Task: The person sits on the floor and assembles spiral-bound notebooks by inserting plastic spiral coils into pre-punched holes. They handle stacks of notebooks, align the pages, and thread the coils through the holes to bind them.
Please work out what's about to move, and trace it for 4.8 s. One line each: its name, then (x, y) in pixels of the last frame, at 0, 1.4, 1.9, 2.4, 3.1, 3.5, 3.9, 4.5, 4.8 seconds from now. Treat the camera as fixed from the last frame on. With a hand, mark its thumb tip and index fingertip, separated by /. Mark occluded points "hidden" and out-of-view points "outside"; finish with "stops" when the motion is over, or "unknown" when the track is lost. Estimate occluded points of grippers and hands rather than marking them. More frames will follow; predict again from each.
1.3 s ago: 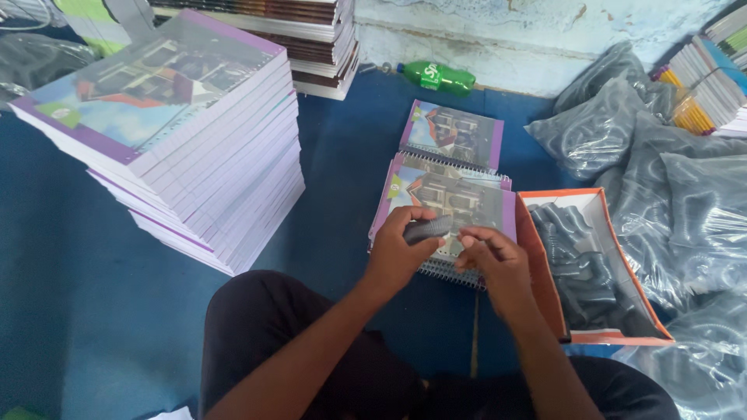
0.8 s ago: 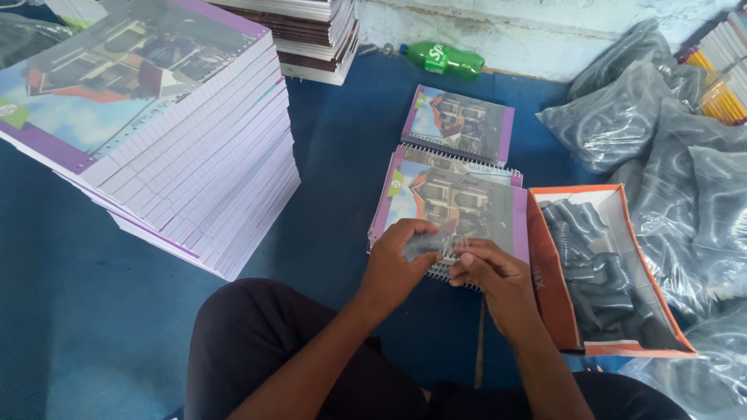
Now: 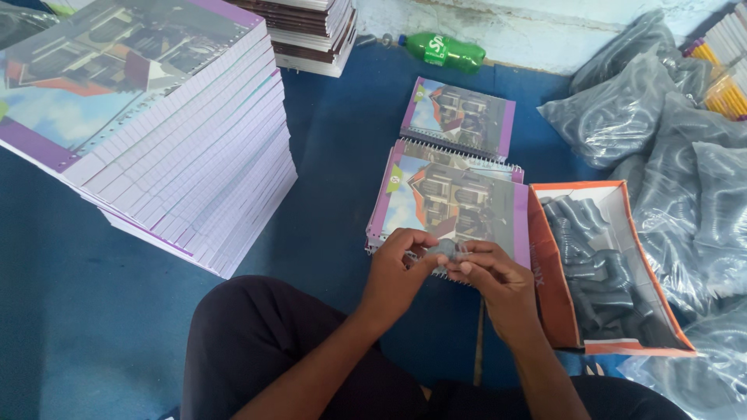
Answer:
clear plastic spiral coil: (445, 250) (438, 269) (442, 260) (449, 241) (443, 258) (444, 258) (442, 261) (438, 252) (435, 246)
left hand: (443, 258)/(434, 245) (420, 267)/(412, 267) (386, 243)/(376, 246) (351, 223)/(342, 227) (417, 255)/(406, 253) (417, 254)/(410, 245) (442, 270)/(434, 265) (442, 275)/(437, 263) (437, 264)/(431, 253)
right hand: (465, 264)/(457, 259) (455, 273)/(451, 277) (511, 258)/(507, 262) (575, 255)/(579, 264) (467, 260)/(464, 260) (471, 261)/(469, 255) (443, 266)/(442, 260) (461, 266)/(454, 265) (459, 269)/(452, 271)

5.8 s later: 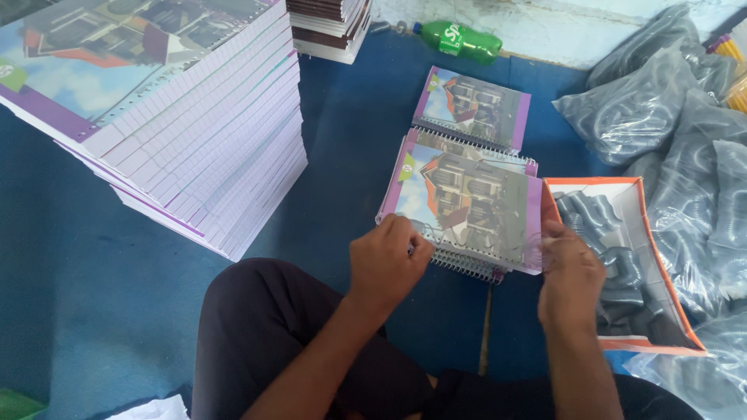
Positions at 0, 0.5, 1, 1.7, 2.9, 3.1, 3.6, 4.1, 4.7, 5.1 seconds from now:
clear plastic spiral coil: (479, 240) (483, 230) (470, 242) (447, 238) (461, 241) (461, 242) (466, 243) (484, 236) (493, 238) (467, 255)
left hand: (420, 237)/(408, 243) (376, 208)/(364, 217) (413, 226)/(403, 231) (451, 249)/(439, 250) (448, 247)/(446, 238) (448, 247)/(445, 235) (428, 235)/(420, 246) (380, 211)/(373, 220) (378, 207)/(373, 218) (438, 246)/(430, 251)
right hand: (554, 243)/(547, 227) (612, 253)/(611, 242) (541, 244)/(534, 245) (478, 249)/(479, 243) (479, 255)/(472, 259) (482, 256)/(475, 260) (502, 252)/(492, 257) (591, 243)/(580, 244) (606, 246)/(596, 242) (488, 260)/(488, 267)

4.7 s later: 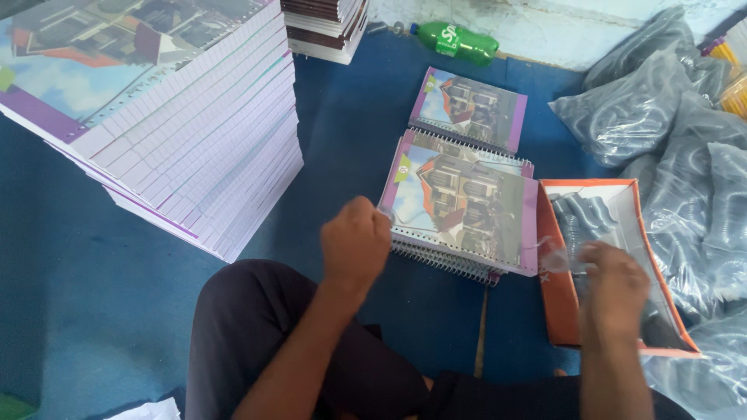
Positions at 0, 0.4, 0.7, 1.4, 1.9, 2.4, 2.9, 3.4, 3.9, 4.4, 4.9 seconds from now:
clear plastic spiral coil: (490, 239) (464, 256) (462, 259) (457, 249) (466, 252) (462, 247) (458, 247) (459, 253) (468, 248) (482, 236) (486, 250)
left hand: (375, 208)/(371, 219) (436, 247)/(427, 252) (438, 243)/(428, 254) (459, 261)/(447, 270) (455, 253)/(452, 242) (448, 243)/(448, 228) (442, 242)/(436, 217) (444, 245)/(440, 234) (416, 225)/(407, 234) (367, 201)/(361, 208) (416, 225)/(410, 236)
right hand: (602, 247)/(593, 243) (486, 261)/(486, 269) (483, 256)/(491, 251) (467, 251)/(456, 251) (481, 258)/(478, 261) (474, 259)/(469, 262) (476, 262)/(474, 267) (473, 264)/(471, 270) (526, 254)/(512, 252) (628, 259)/(621, 259) (561, 252)/(549, 256)

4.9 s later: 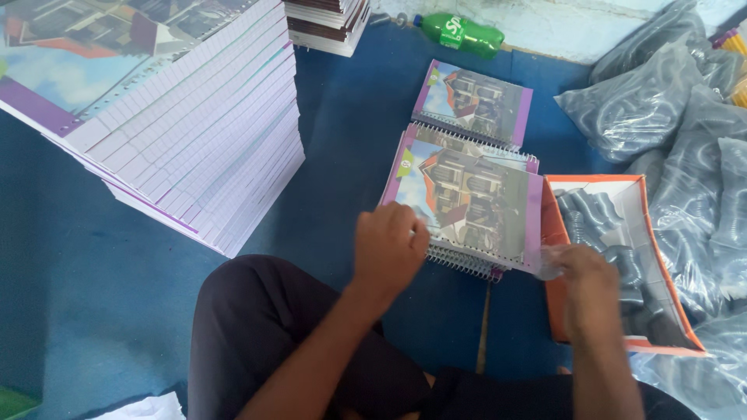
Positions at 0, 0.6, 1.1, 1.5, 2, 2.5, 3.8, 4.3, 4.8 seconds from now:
clear plastic spiral coil: (490, 247) (478, 258) (469, 250) (479, 261) (473, 261) (482, 262) (502, 250) (517, 226) (519, 221)
left hand: (419, 222)/(412, 233) (460, 255)/(449, 257) (470, 263)/(459, 265) (474, 267)/(469, 259) (461, 250)/(457, 242) (470, 260)/(469, 255) (456, 232)/(442, 235) (384, 164)/(376, 171) (338, 155)/(335, 167)
right hand: (566, 250)/(554, 254) (502, 251)/(502, 247) (477, 254)/(473, 250) (490, 252)/(483, 248) (482, 261)/(480, 266) (491, 260)/(486, 264) (544, 241)/(525, 234) (620, 237)/(610, 238) (670, 255)/(653, 254)

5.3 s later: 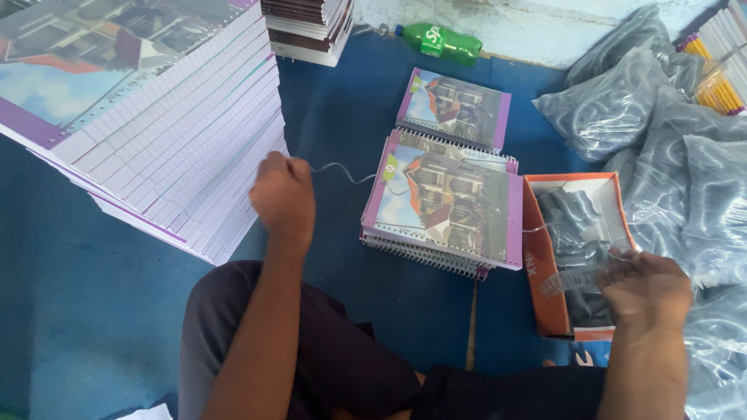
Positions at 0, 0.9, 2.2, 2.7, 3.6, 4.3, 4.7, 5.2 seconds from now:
clear plastic spiral coil: (496, 224) (441, 217) (426, 222) (431, 222) (436, 279) (452, 259) (418, 292) (412, 293)
left hand: (289, 158)/(288, 172) (408, 200)/(404, 202) (407, 234)/(407, 208) (415, 246)/(410, 192) (446, 257)/(450, 249) (442, 266)/(456, 258) (454, 256)/(450, 227) (450, 268)/(450, 238)
right hand: (649, 252)/(632, 248) (464, 210)/(459, 214) (511, 230)/(500, 235) (496, 239)/(489, 238) (457, 255)/(452, 250) (477, 244)/(468, 248) (468, 246)/(461, 251) (476, 245)/(463, 246)

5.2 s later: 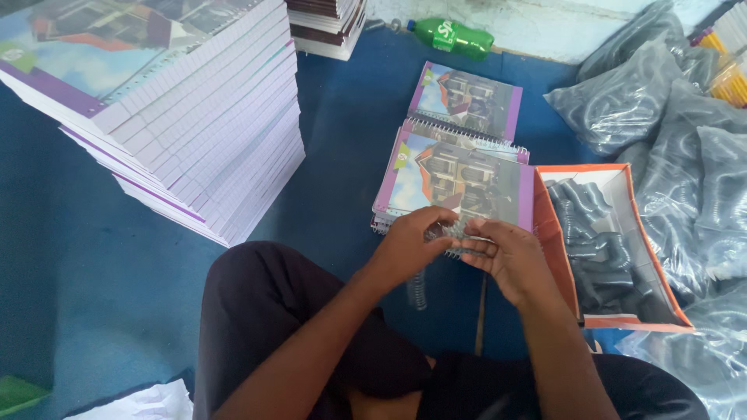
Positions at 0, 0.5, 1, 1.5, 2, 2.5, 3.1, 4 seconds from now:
clear plastic spiral coil: (420, 268) (406, 278) (410, 278) (399, 267) (383, 241) (324, 228) (321, 230) (319, 234)
left hand: (457, 243)/(458, 216) (456, 251)/(464, 223) (458, 245)/(460, 232) (439, 237)/(445, 219) (412, 222)/(418, 200) (363, 203)/(366, 188) (365, 204)/(374, 182) (364, 216)/(379, 194)
right hand: (482, 223)/(470, 225) (477, 237)/(471, 238) (484, 220)/(483, 235) (460, 210)/(461, 224) (449, 212)/(434, 213) (387, 234)/(384, 239) (422, 209)/(428, 216) (449, 211)/(472, 186)

